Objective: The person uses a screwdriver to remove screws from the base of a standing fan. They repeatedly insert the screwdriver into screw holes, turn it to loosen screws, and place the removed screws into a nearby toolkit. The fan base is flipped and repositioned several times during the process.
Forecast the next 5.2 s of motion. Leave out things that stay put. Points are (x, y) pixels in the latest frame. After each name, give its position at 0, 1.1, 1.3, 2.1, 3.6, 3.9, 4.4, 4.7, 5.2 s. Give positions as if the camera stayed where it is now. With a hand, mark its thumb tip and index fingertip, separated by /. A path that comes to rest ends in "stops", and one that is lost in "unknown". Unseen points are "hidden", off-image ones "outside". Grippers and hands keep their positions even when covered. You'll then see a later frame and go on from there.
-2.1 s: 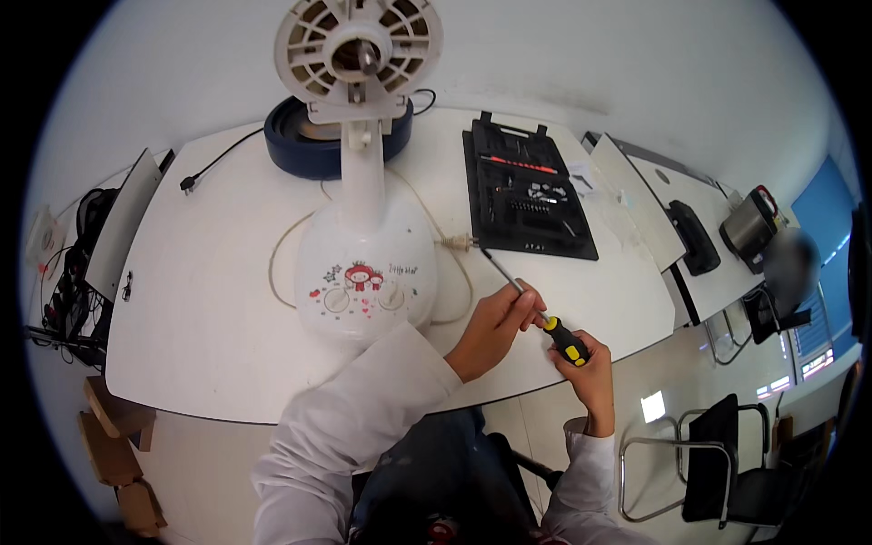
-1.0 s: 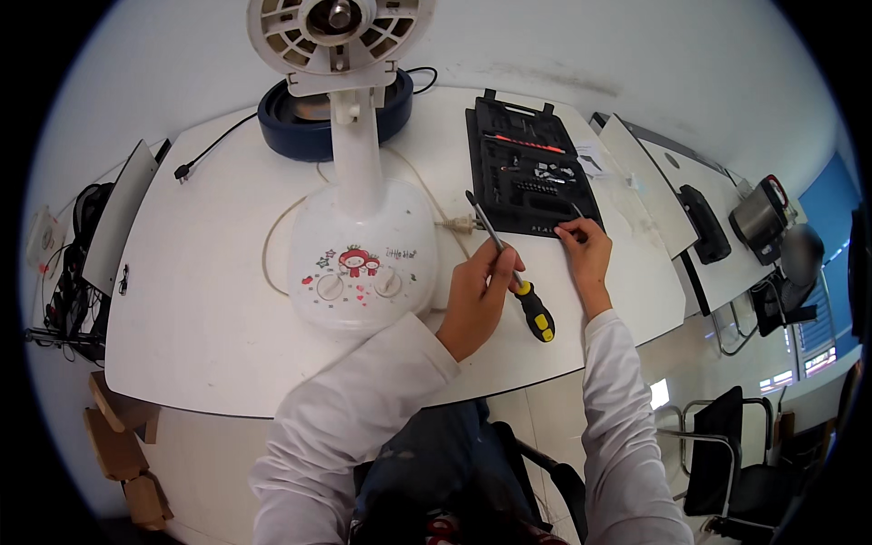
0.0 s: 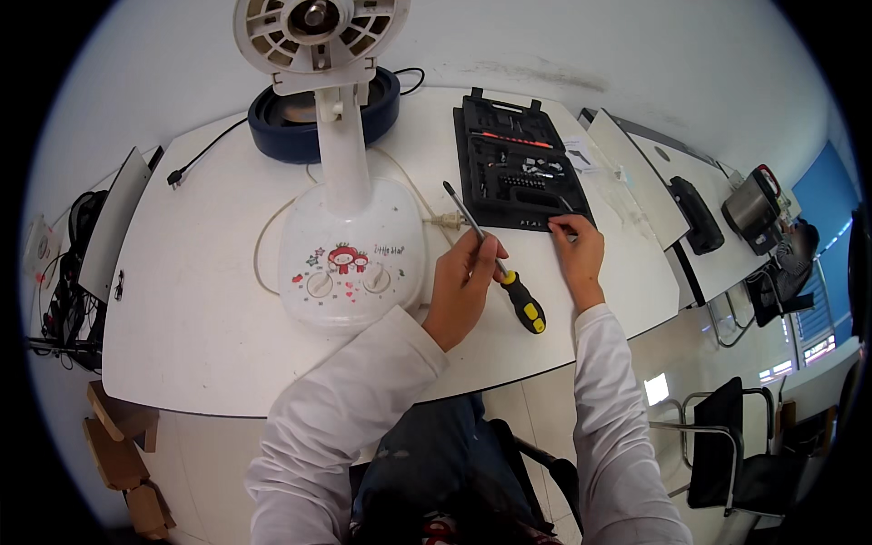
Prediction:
black and yellow screwdriver: (508, 277) (507, 276) (508, 277) (504, 276) (440, 260) (445, 276) (488, 337) (459, 371) (301, 392)
white fan with black underside: (350, 211) (350, 211) (350, 211) (350, 211) (339, 201) (349, 205) (378, 229) (368, 251) (316, 263)
left hand: (493, 239)/(500, 258) (488, 237)/(498, 255) (487, 238)/(497, 256) (484, 235)/(495, 254) (370, 100)/(338, 76) (362, 88)/(345, 75) (245, 101)/(255, 91) (208, 180)/(227, 160) (229, 214)/(258, 199)
right hand: (555, 224)/(556, 220) (549, 227)/(549, 225) (550, 227)/(550, 225) (557, 219)/(554, 214) (419, 273)/(411, 252) (422, 303)/(413, 270) (450, 356)/(450, 316) (424, 389)/(423, 346) (303, 410)/(283, 358)

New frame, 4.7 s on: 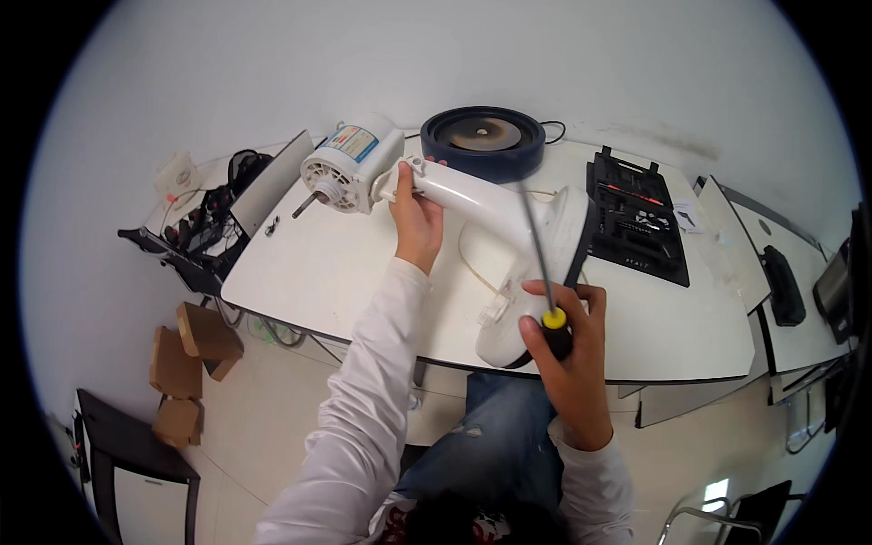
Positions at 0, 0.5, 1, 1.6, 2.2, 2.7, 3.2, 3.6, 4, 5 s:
black and yellow screwdriver: (553, 316) (443, 298) (419, 280) (492, 315) (538, 394) (519, 387) (518, 369) (512, 356) (503, 338) (448, 330)
white fan with black underside: (511, 232) (467, 240) (452, 242) (444, 259) (392, 259) (401, 259) (417, 258) (449, 241) (446, 240) (430, 238)
left hand: (399, 163)/(413, 156) (399, 198)/(423, 195) (407, 189)/(431, 201) (434, 327)/(403, 290) (326, 303)/(330, 277) (357, 311)/(350, 287) (383, 310)/(358, 283) (435, 285)/(394, 256) (420, 288)/(385, 263) (390, 291)/(364, 271)
right hand: (526, 325)/(534, 290) (436, 313)/(441, 270) (412, 296)/(427, 242) (471, 317)/(471, 272) (542, 424)/(542, 387) (540, 443)/(550, 404) (539, 446)/(593, 418) (542, 447)/(598, 409) (528, 426)/(584, 392) (465, 428)/(519, 400)

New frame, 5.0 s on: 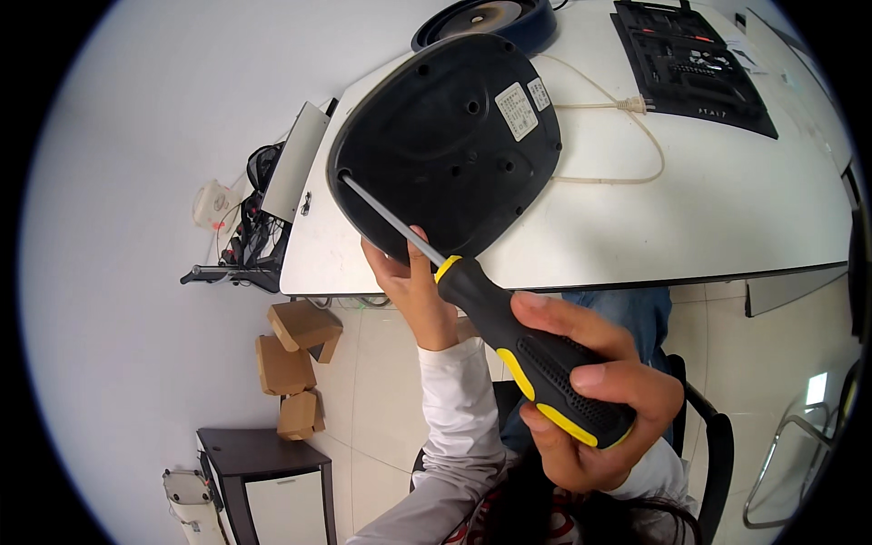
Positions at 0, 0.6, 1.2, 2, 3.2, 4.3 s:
black and yellow screwdriver: (451, 271) (452, 282) (458, 275) (420, 303) (417, 298) (479, 254)
white fan with black underside: (443, 149) (454, 157) (454, 159) (449, 160) (447, 164) (459, 137)
left hand: (414, 228)/(382, 215) (428, 239)/(393, 221) (432, 245)/(397, 230) (435, 242)/(394, 223) (431, 250)/(396, 232) (446, 220)/(409, 202)
right hand: (513, 408)/(576, 375) (493, 435)/(571, 397) (520, 420)/(587, 372) (457, 438)/(547, 402) (471, 429)/(452, 442) (553, 366)/(546, 279)

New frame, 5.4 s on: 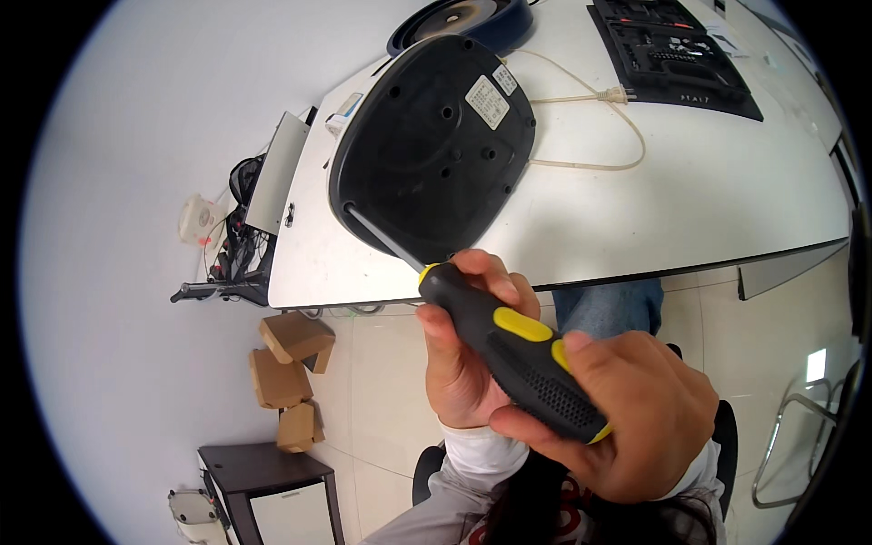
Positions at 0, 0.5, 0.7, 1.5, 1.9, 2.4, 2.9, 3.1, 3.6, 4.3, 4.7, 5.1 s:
black and yellow screwdriver: (435, 278) (414, 287) (418, 285) (432, 271) (423, 275) (430, 274) (436, 284) (460, 262) (492, 241) (487, 258) (496, 255) (493, 275)
left hand: (395, 322)/(469, 260) (377, 415)/(476, 291) (375, 409)/(464, 267) (444, 372)/(485, 269) (396, 368)/(470, 274) (402, 374)/(471, 268) (445, 359)/(495, 253) (484, 334)/(537, 233) (498, 319)/(555, 225) (508, 324)/(553, 224) (491, 320)/(548, 224) (491, 302)/(559, 215)
right hand: (492, 432)/(562, 352) (461, 396)/(474, 412) (465, 425)/(546, 367) (489, 426)/(559, 371) (454, 349)/(478, 397) (498, 346)/(506, 355) (478, 462)/(592, 325) (596, 387)/(596, 344) (584, 460)/(688, 231) (556, 456)/(656, 269) (601, 367)/(596, 343) (560, 391)/(555, 383)

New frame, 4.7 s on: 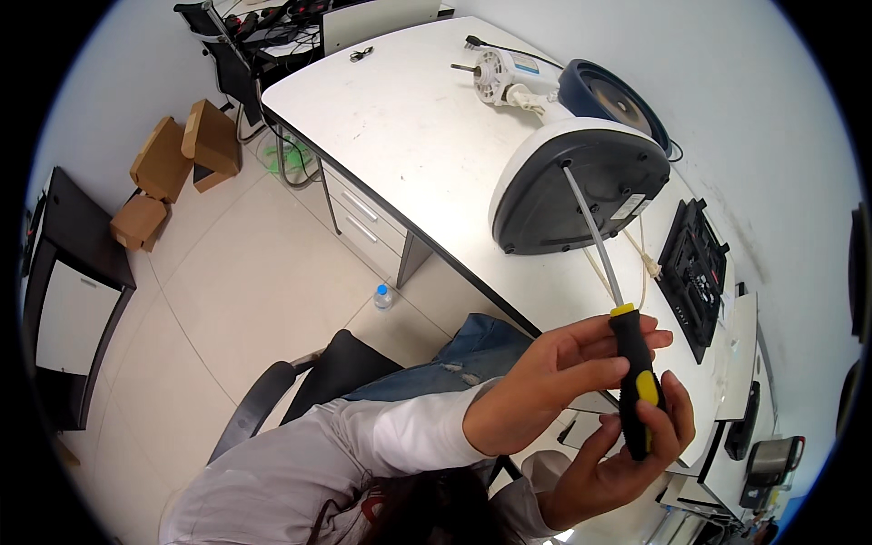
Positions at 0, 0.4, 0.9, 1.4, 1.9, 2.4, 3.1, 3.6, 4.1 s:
black and yellow screwdriver: (623, 313) (605, 319) (604, 317) (600, 309) (596, 302) (593, 302) (615, 307) (581, 301) (606, 309)
left hand: (627, 354)/(645, 322) (624, 342)/(640, 319) (625, 334)/(639, 317) (614, 331)/(617, 298) (573, 364)/(610, 339) (524, 257)/(496, 219) (552, 179)/(527, 116) (540, 172)/(519, 110) (533, 173)/(516, 113)
right hand: (617, 415)/(647, 401) (595, 416)/(601, 410) (595, 416)/(607, 410) (576, 446)/(651, 427) (567, 423)/(629, 454) (579, 403)/(620, 421) (623, 438)/(655, 433) (570, 423)/(619, 400) (596, 422)/(632, 387)

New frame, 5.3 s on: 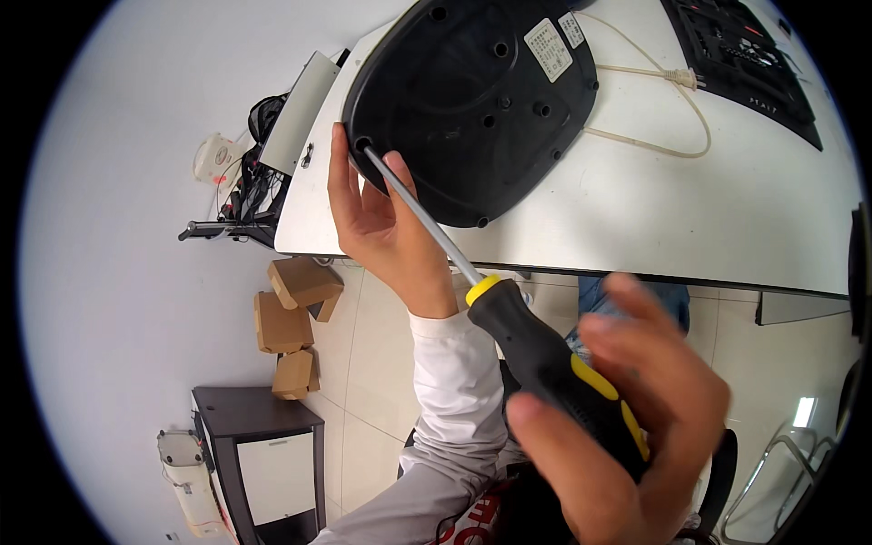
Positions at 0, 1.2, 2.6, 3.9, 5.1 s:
black and yellow screwdriver: (486, 293) (469, 284) (490, 279) (785, 315) (818, 255)
left hand: (397, 150)/(335, 128) (396, 150)/(333, 132) (398, 153)/(333, 133) (397, 162)/(338, 137) (758, 177)/(770, 128)
right hand: (521, 431)/(482, 424) (498, 472)/(605, 468) (528, 426)/(615, 437) unknown

